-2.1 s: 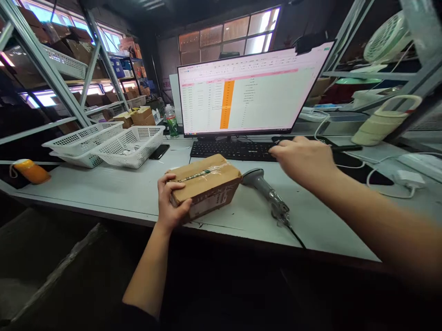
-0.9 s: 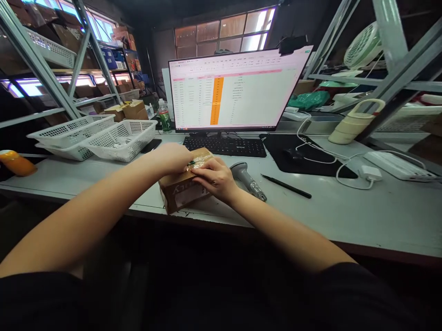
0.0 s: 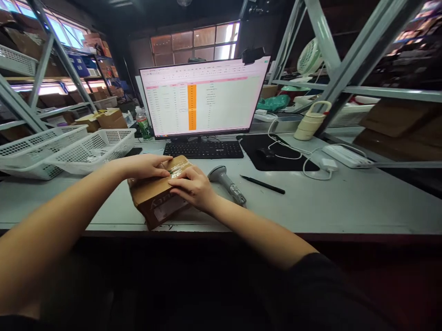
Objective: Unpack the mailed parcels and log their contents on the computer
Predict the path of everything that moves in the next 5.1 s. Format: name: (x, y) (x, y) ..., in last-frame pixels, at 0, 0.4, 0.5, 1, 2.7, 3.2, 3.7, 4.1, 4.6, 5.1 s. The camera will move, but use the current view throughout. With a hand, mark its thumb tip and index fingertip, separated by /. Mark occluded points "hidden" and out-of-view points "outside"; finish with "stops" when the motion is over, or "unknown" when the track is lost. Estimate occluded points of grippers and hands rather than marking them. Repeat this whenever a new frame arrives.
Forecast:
brown cardboard box: (160, 193) (161, 193) (161, 194) (162, 187) (154, 184) (121, 185) (93, 187) (73, 187) (71, 190) (71, 190)
light blue product box: hidden hidden hidden (163, 174) (163, 174) (146, 173) (185, 158) (177, 192) stops
grey barcode scanner: (227, 184) (227, 184) (227, 184) (227, 184) (227, 184) (227, 184) (227, 184) (227, 184) (226, 185) (243, 173)
left hand: (169, 173)/(172, 162) (166, 173)/(174, 160) (164, 170)/(173, 158) (156, 146)/(164, 144) (147, 217)/(110, 195) unknown
right hand: (171, 190)/(168, 183) (170, 189)/(166, 182) (169, 187)/(165, 180) (174, 189)/(170, 185) (181, 156)/(175, 146) (170, 165)/(138, 139) (200, 151)/(194, 155) (200, 173)/(197, 167) (221, 182)/(219, 173) (237, 172)/(231, 170)

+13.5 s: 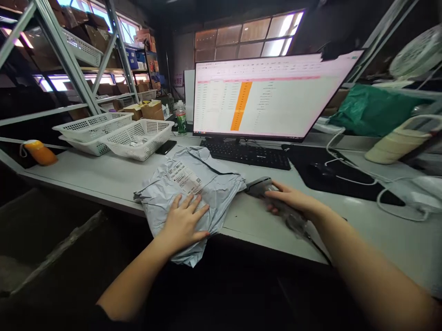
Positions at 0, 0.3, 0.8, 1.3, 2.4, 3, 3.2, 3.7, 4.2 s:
grey barcode scanner: (278, 201) (273, 181) (205, 172) (217, 171) (291, 190) stops
slim black utility knife: (341, 212) (341, 212) (341, 212) (341, 212) (341, 212) (341, 212) (341, 212) (312, 188) (221, 158)
left hand: (208, 233)/(209, 208) (210, 233)/(210, 207) (210, 233)/(209, 207) (211, 232)/(210, 208) (166, 187)/(165, 175) (163, 187)/(156, 173) (157, 184)/(150, 173) (182, 174)/(180, 155) (199, 170)/(198, 153)
right hand: (262, 192)/(261, 183) (256, 178)/(254, 173) (197, 175)/(188, 155) (205, 177)/(196, 154) (278, 171)/(272, 173) (267, 163)/(262, 159) (278, 167)/(274, 160) (304, 188)/(297, 182) (217, 160)/(218, 160)

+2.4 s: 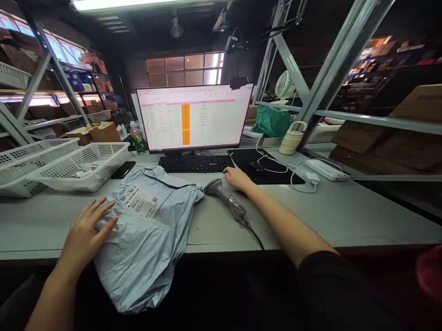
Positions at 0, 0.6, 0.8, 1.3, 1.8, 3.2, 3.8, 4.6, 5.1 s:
slim black utility knife: (259, 204) (259, 204) (259, 204) (240, 189) (168, 175) (136, 188) (159, 156) (202, 205) (202, 205)
grey plastic mailer bag: (145, 234) (145, 234) (145, 234) (147, 233) (152, 231) (148, 242) (129, 235) (131, 250) (123, 259)
left hand: (116, 220)/(115, 205) (115, 219)/(108, 203) (108, 217)/(100, 205) (136, 199)/(132, 179) (156, 189)/(154, 172) (129, 171)/(124, 182) (96, 175)/(88, 190) (124, 184)/(114, 186) (68, 187)/(70, 185)
right hand: (224, 176)/(221, 177) (216, 169)/(212, 166) (224, 172)/(221, 166) (243, 187)/(239, 182) (172, 175)/(174, 175) (150, 177)/(157, 176) (185, 162)/(177, 159) (124, 207)/(130, 201) (160, 241)/(160, 245)

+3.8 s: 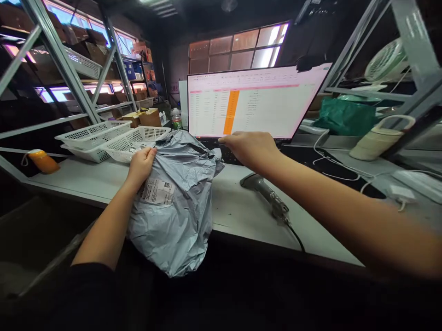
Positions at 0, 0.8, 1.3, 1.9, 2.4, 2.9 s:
slim black utility knife: (215, 139) (248, 191) (248, 191) (248, 191) (248, 191) hidden
grey plastic mailer bag: (176, 202) (177, 214) (170, 218) (181, 239) (185, 238) (185, 241)
yellow and white Beauty pouch: hidden hidden (165, 187) (165, 187) (181, 195) (181, 206)
left hand: (154, 151)/(148, 162) (174, 162)/(166, 162) (132, 158)/(134, 156) (169, 160)/(169, 165) (179, 156)/(176, 162) unknown
right hand: (232, 150)/(222, 147) (173, 180)/(177, 177) (203, 213)/(200, 217) (206, 209)/(204, 210) (191, 193)/(182, 185) (199, 217)/(193, 203)

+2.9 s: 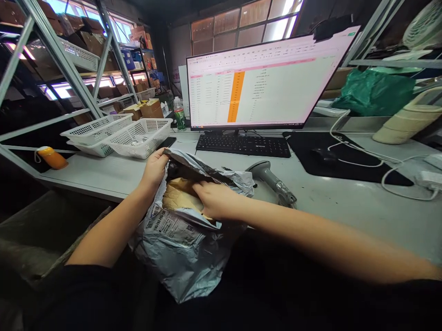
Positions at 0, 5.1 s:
grey plastic mailer bag: (188, 230) (9, 211)
yellow and white Beauty pouch: (182, 197) (188, 175)

